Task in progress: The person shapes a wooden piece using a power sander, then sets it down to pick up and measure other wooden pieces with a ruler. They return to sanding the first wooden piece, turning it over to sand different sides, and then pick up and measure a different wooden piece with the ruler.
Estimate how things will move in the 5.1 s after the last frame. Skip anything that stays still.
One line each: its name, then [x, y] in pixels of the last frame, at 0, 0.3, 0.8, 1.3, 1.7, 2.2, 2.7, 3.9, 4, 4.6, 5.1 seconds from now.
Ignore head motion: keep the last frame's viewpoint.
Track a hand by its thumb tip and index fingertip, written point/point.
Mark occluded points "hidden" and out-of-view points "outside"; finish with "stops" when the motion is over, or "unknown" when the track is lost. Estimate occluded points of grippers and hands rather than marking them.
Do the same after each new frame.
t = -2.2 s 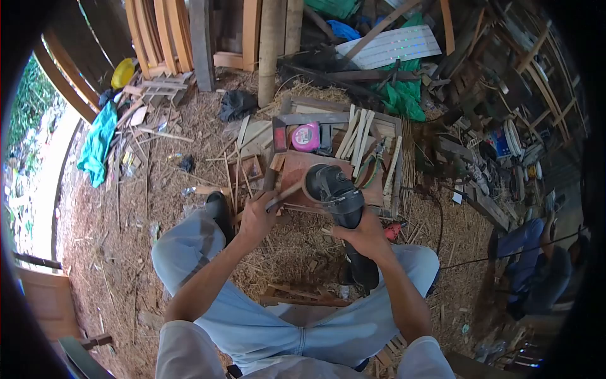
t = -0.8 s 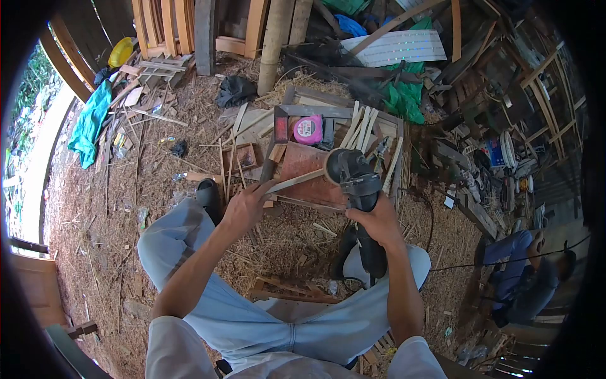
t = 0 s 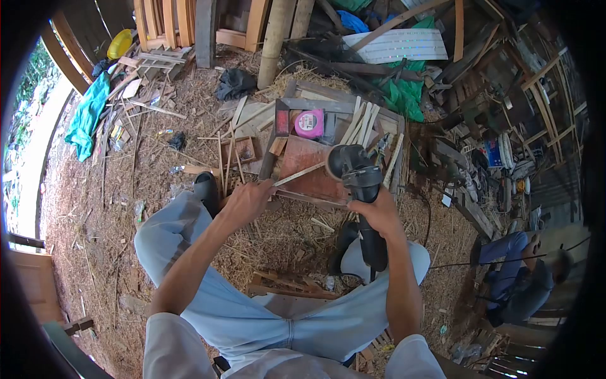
black power sander: [365, 194] [371, 190] [346, 202] [369, 192] [361, 194] [354, 198] [385, 186] [432, 181] [435, 182] [440, 189] [451, 210]
bundle of thin wooden sticks: [362, 124] [362, 124] [362, 124] [362, 124] [362, 124] [362, 124] [362, 124] [359, 126] [357, 123] [395, 150] [393, 150]
left hand: [271, 189]/[269, 185] [268, 186]/[266, 186] [271, 182]/[270, 187] [269, 184]/[269, 188] [274, 185]/[272, 188] [273, 184]/[272, 184] [273, 184]/[274, 184] [365, 139]/[348, 121] [363, 136]/[348, 125] [398, 163]/[390, 144] [392, 162]/[387, 139]
right hand: [350, 205]/[357, 183] [358, 200]/[367, 181] [332, 214]/[342, 186] [352, 199]/[361, 178] [348, 206]/[358, 179] [340, 210]/[350, 180] [369, 194]/[377, 178] [423, 176]/[430, 172] [426, 176]/[433, 173] [432, 183]/[437, 182] [444, 205]/[449, 204]

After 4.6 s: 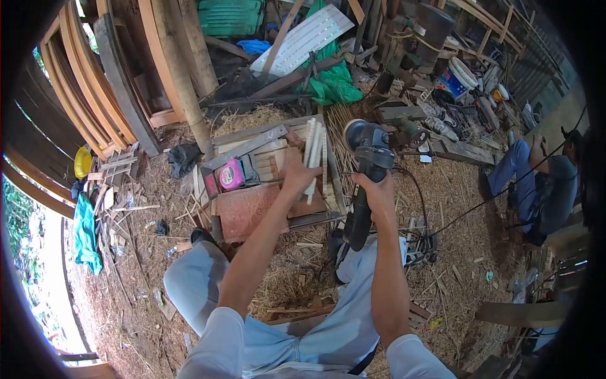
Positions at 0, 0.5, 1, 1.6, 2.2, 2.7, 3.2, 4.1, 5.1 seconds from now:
black power sander: [370, 171] [401, 183] [398, 184] [391, 180] [351, 170] [346, 173] [327, 190] [264, 240] [266, 235]
flat pale wooden slat: hidden hidden hidden hidden hidden [244, 123] [232, 209] [223, 229] [227, 227]
left hand: [321, 168]/[307, 153] [324, 166]/[308, 148] [326, 171]/[314, 155] [324, 164]/[318, 151] [231, 155]/[232, 138] [226, 130]/[225, 124] [217, 229]/[219, 224] [211, 235]/[213, 234] [213, 234]/[212, 237]
right hand: [355, 173]/[367, 165] [388, 183]/[398, 176] [384, 184]/[395, 176] [377, 181]/[389, 172] [335, 175]/[349, 164] [331, 179]/[343, 167] [310, 201]/[320, 184] [255, 254]/[262, 229] [259, 251]/[264, 223]

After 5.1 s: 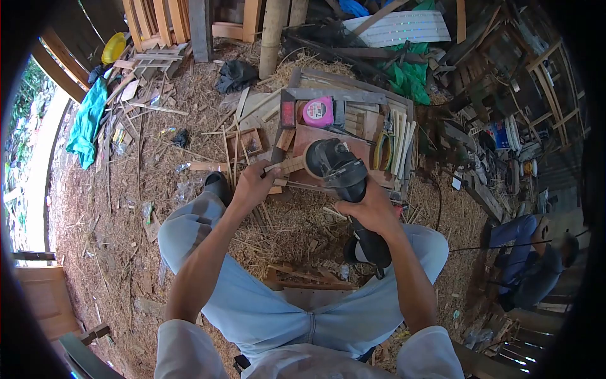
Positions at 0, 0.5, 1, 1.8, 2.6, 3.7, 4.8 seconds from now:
black power sander: [351, 189] [370, 185] [370, 184] [382, 179] [374, 177] [383, 169] [434, 173]
flat pale wooden slat: [295, 164] [300, 162] [299, 162] [302, 156] [301, 153] [303, 154] [324, 147]
left hand: [277, 165]/[270, 168] [276, 168]/[270, 169] [273, 168]/[268, 172] [273, 164]/[267, 166] [278, 158]/[270, 158] [270, 160]/[265, 161] [335, 150]/[339, 134]
right hand: [339, 203]/[350, 176] [357, 195]/[366, 172] [356, 195]/[364, 171] [369, 189]/[376, 170] [361, 190]/[367, 171] [369, 181]/[376, 163] [425, 172]/[429, 162]

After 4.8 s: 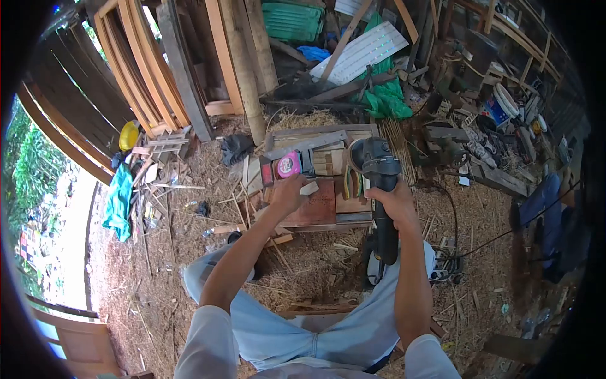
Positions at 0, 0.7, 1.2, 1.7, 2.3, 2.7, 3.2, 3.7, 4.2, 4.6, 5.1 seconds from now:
black power sander: [383, 185] [337, 204] [318, 210] [336, 202] [341, 200] [320, 213] [338, 198] [342, 194] [317, 215] [332, 204] [346, 192]
flat pale wooden slat: [297, 193] [281, 208] [279, 210] [281, 206] [282, 205] [278, 205] [281, 204] [280, 202] [278, 207] [281, 201] [280, 202]
left hand: [307, 192]/[307, 179] [260, 221]/[265, 224] [263, 219]/[264, 226] [262, 218]/[263, 223] [262, 218]/[263, 223] [261, 217]/[261, 221] [261, 218]/[261, 221] [262, 218]/[261, 219] [267, 220]/[266, 213] [266, 219]/[264, 214] [261, 222]/[259, 216]
right hand: [370, 188]/[377, 177] [326, 214]/[334, 195] [307, 220]/[317, 201] [325, 212]/[333, 193] [327, 210]/[339, 192] [312, 223]/[320, 198] [329, 208]/[336, 189] [326, 204]/[337, 187] [308, 228]/[317, 201] [324, 215]/[327, 194] [332, 199]/[338, 189]

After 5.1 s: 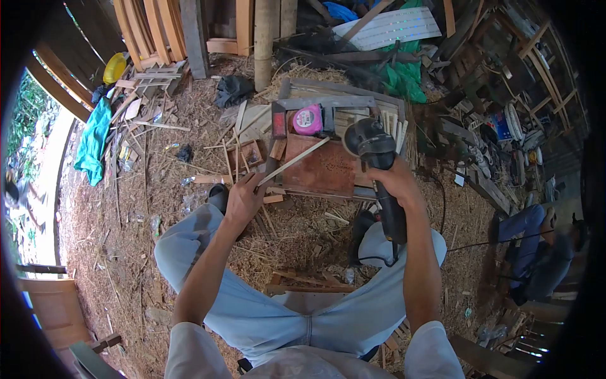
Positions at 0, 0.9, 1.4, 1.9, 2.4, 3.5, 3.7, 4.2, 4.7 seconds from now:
black power sander: [382, 167] [404, 169] [370, 173] [360, 174] [381, 166] [360, 174] [377, 166] [348, 186] [381, 170]
flat pale wooden slat: [294, 161] [309, 166] [302, 161] [300, 158] [298, 165] [302, 166] [307, 163] [302, 167] [309, 162]
left hand: [267, 181]/[265, 174] [291, 175]/[299, 151] [277, 178]/[283, 166] [271, 174]/[278, 162] [270, 176]/[273, 163] [286, 184]/[285, 163] stops
right hand: [367, 172]/[371, 161] [393, 175]/[402, 160] [359, 185]/[368, 164] [346, 186]/[357, 163] [371, 173]/[376, 163] [346, 182]/[360, 162] [360, 170]/[370, 157] [339, 199]/[353, 169] [365, 176]/[378, 162]

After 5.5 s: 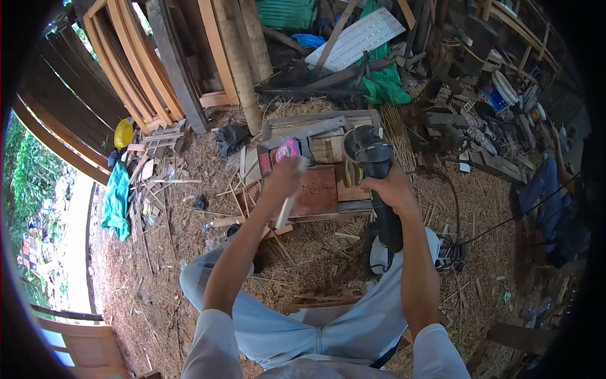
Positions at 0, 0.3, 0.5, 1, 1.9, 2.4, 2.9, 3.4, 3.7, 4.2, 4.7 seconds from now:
black power sander: [377, 171] [362, 176] [343, 184] [320, 201] [325, 202] [352, 182] [360, 181] [373, 169] [399, 168] [391, 160] [386, 156]
flat pale wooden slat: [290, 194] [274, 180] [279, 200] [281, 200] [281, 197] [283, 199] [284, 194] [296, 179] [328, 153] [339, 155] [339, 155]
left hand: [297, 171]/[296, 153] [259, 190]/[258, 190] [267, 215]/[268, 215] [270, 209]/[270, 215] [269, 206]/[272, 211] [266, 216]/[264, 214] [268, 206]/[269, 209] [283, 196]/[289, 196] [332, 179]/[331, 173] [303, 131]/[301, 127] [317, 123]/[312, 120]
right hand: [365, 180]/[372, 163] [351, 184]/[363, 167] [331, 195]/[342, 175] [312, 215]/[324, 190] [317, 216]/[329, 191] [341, 191]/[353, 174] [350, 192]/[358, 172] [359, 178]/[367, 162] [384, 172]/[396, 161] [377, 160]/[389, 150] [370, 157]/[385, 149]

